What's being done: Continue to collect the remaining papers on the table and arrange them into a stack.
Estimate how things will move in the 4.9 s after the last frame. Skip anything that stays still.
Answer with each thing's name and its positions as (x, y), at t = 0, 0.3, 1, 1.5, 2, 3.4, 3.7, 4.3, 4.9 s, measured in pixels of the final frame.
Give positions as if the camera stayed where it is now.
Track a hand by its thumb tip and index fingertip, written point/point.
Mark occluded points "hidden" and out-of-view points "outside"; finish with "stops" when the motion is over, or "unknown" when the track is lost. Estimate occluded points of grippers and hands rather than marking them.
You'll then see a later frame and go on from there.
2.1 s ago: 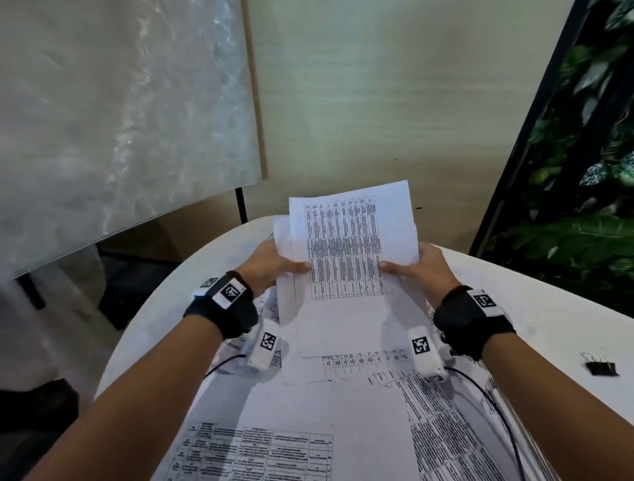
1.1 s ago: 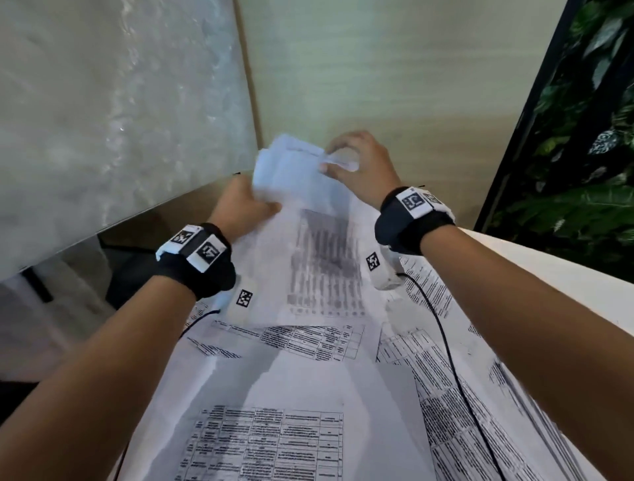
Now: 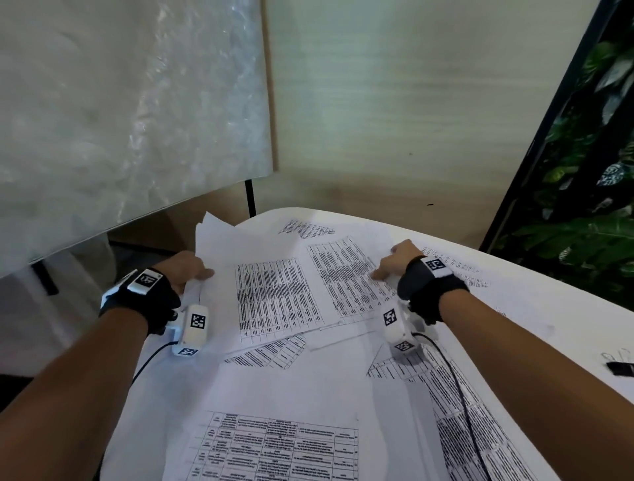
stack of printed papers: (262, 293) (263, 294) (329, 261) (268, 279) (270, 280) (312, 349) (311, 296) (301, 304) (299, 305)
few printed sheets: (349, 276) (400, 215) hidden hidden hidden hidden hidden hidden hidden
few printed sheets: hidden hidden hidden (330, 249) (325, 246) (362, 213) (343, 276) hidden hidden
left hand: (208, 274)/(208, 272) (212, 271)/(209, 268) (276, 214)/(287, 220) (226, 282)/(234, 270) (227, 280)/(235, 268) (285, 302)/(295, 281) (260, 277)/(271, 270) (260, 299)/(270, 285) (262, 298)/(270, 283)
right hand: (370, 276)/(394, 259) (436, 218)/(436, 210) (380, 252)/(384, 243) (361, 248)/(376, 237) (333, 253)/(362, 225) (399, 211)/(406, 226) (390, 257)/(391, 259) (436, 287)/(454, 253) (448, 263)/(453, 253)

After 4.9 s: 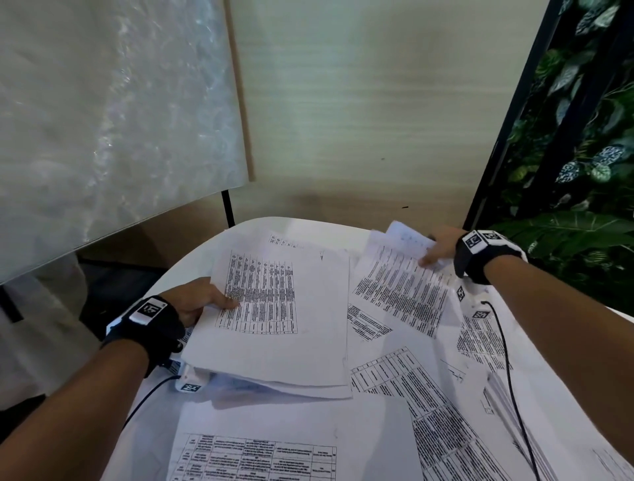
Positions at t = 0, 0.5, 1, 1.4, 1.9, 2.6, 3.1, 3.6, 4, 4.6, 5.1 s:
stack of printed papers: (275, 315) (262, 306) (279, 309) (242, 319) (243, 317) (245, 316) (230, 323) (225, 335) (258, 324) (253, 328) (254, 327)
few printed sheets: (404, 290) (414, 136) (283, 287) hidden hidden hidden hidden hidden hidden hidden hidden
few printed sheets: hidden (444, 320) (444, 320) (444, 320) (434, 314) (369, 299) (334, 210) (264, 311) hidden hidden hidden
left hand: (236, 311)/(246, 296) (227, 294)/(236, 280) (264, 275)/(264, 261) (200, 313)/(210, 299) (199, 314)/(211, 300) (199, 314)/(210, 301) (200, 316)/(208, 303) (207, 306)/(215, 298) (195, 307)/(204, 301) (194, 323)/(213, 297) (194, 322)/(210, 300)
right hand: (420, 264)/(425, 254) (435, 54)/(447, 41) (298, 230)/(298, 213) (420, 287)/(411, 264) (399, 284)/(424, 277) (357, 275)/(364, 255) (342, 118)/(355, 114) (279, 227)/(277, 230) (334, 265)/(341, 270) (342, 293)/(356, 253) (351, 279)/(360, 267)

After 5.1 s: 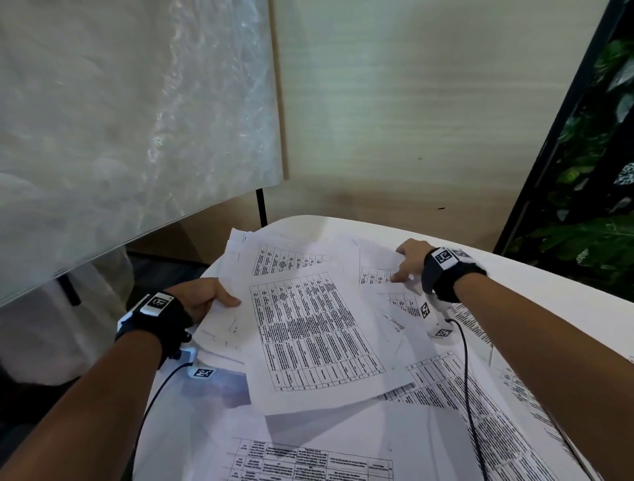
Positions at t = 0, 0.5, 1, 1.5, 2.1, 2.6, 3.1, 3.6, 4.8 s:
stack of printed papers: (295, 322) (297, 321) (300, 326) (296, 334) (298, 333) (288, 332) (287, 323) (246, 324) (265, 337)
few printed sheets: (384, 278) (408, 144) (326, 320) hidden hidden hidden hidden hidden hidden
printed sheet: hidden (482, 313) (482, 313) (482, 313) (469, 285) (349, 175) (291, 308) hidden hidden
few printed sheets: hidden hidden hidden hidden hidden hidden hidden (358, 322) (357, 264)
left hand: (241, 314)/(253, 294) (244, 292)/(250, 290) (247, 258)/(255, 271) (244, 319)/(260, 302) (250, 316)/(261, 299) (250, 285)/(251, 286) (249, 314)/(261, 298) (187, 320)/(204, 303) (241, 300)/(253, 278)
right hand: (390, 280)/(400, 268) (469, 76)/(495, 56) (347, 254)/(351, 236) (466, 306)/(485, 273) (465, 267)/(485, 250) (357, 123)/(352, 73) (287, 258)/(289, 237) (367, 325)/(373, 278) (398, 189)/(407, 173)

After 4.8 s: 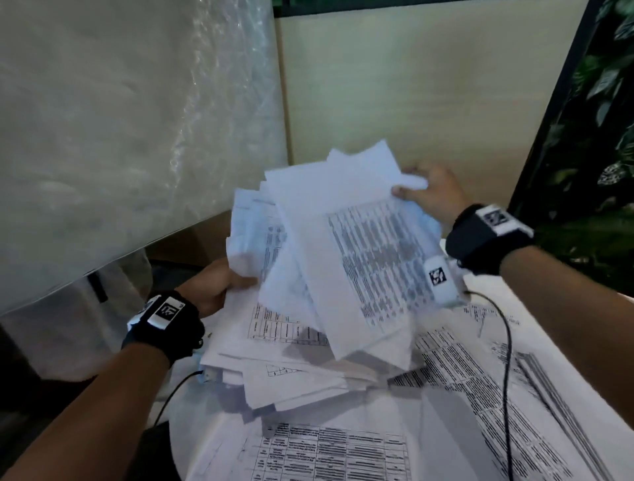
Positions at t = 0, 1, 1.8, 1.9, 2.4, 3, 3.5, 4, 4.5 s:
stack of printed papers: (277, 317) (278, 297) (298, 229) (298, 228) (295, 232) (293, 232) (314, 226) (339, 259) (342, 257)
left hand: (257, 285)/(267, 267) (232, 305)/(240, 284) (261, 241)/(256, 221) (262, 238)/(253, 215) (229, 173)/(220, 184) (228, 171)/(216, 175) (270, 195)/(257, 190) (284, 237)/(277, 222) (263, 192)/(260, 225)
right hand: (390, 187)/(398, 174) (369, 259)/(383, 268) (327, 246)/(336, 228) (330, 233)/(338, 216) (320, 257)/(324, 230) (324, 218)/(331, 203) (349, 171)/(376, 126) (385, 230)/(404, 207) (403, 169)/(430, 207)

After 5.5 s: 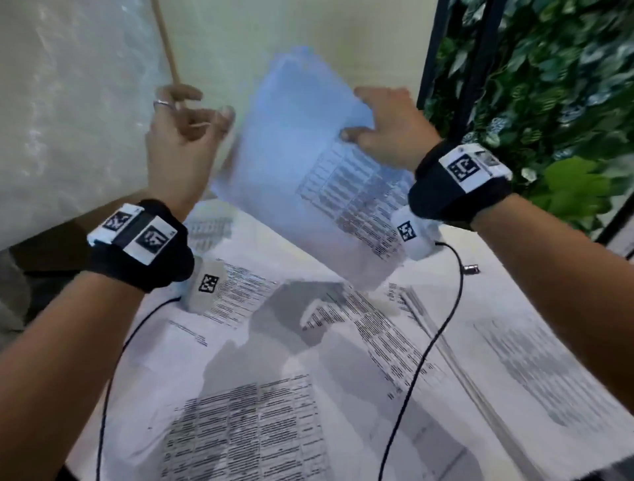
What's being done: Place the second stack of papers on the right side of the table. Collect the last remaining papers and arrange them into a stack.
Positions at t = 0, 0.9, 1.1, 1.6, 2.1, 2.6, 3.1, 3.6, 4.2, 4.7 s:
stack of printed papers: (238, 298) (238, 298) (241, 294) (238, 269) (236, 234) (214, 190) (167, 208) (117, 194) (68, 213) (128, 216)
few printed sheets: hidden hidden hidden hidden hidden (237, 304) (238, 301) (220, 298) (209, 224) hidden
left hand: (230, 113)/(200, 105) (236, 268)/(218, 245) (217, 272)/(180, 250) (193, 260)/(175, 245) (192, 247)/(187, 243) (173, 224)/(187, 210) (155, 242)/(155, 230) (112, 234)/(105, 224) (80, 240)/(82, 228) (107, 220)/(82, 214)
right hand: (335, 129)/(342, 103) (333, 275)/(338, 257) (289, 277)/(306, 249) (278, 253)/(292, 241) (281, 233)/(287, 231) (255, 205)/(258, 205) (257, 268)/(251, 241) (242, 276)/(232, 263) (233, 186)/(252, 184) (210, 259)/(232, 234)

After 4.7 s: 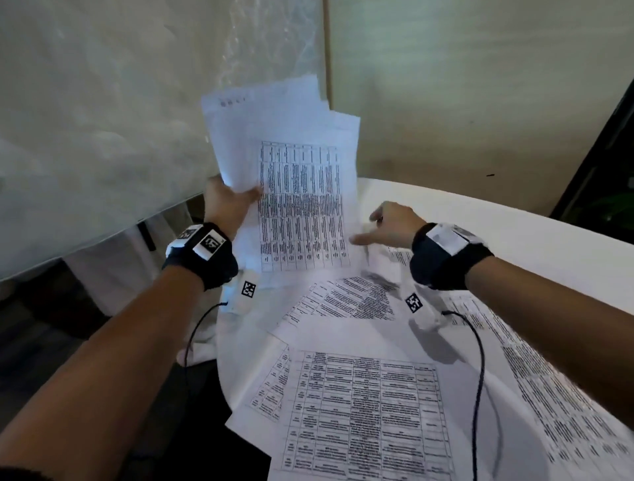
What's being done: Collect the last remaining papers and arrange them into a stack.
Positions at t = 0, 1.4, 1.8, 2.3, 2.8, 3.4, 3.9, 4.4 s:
stack of printed papers: (292, 188) (235, 186) (236, 178) (317, 187) (317, 200) (246, 178) (250, 226) (295, 233)
few printed sheets: (347, 303) (355, 315) (354, 216) hidden hidden hidden hidden hidden
printed sheet: hidden hidden hidden (367, 335) (367, 335) (367, 335) (358, 250) (300, 237)
left hand: (268, 188)/(251, 180) (210, 187)/(189, 182) (225, 186)/(207, 180) (288, 200)/(279, 190) (288, 209)/(284, 196) (221, 190)/(194, 177) (220, 232)/(210, 217) (256, 218)/(253, 219)
right hand: (348, 241)/(368, 218) (370, 273)/(384, 262) (390, 178)/(395, 175) (355, 194)/(383, 169) (390, 182)/(395, 173) (391, 270)/(400, 233) (392, 194)/(394, 187) (361, 188)/(363, 181)

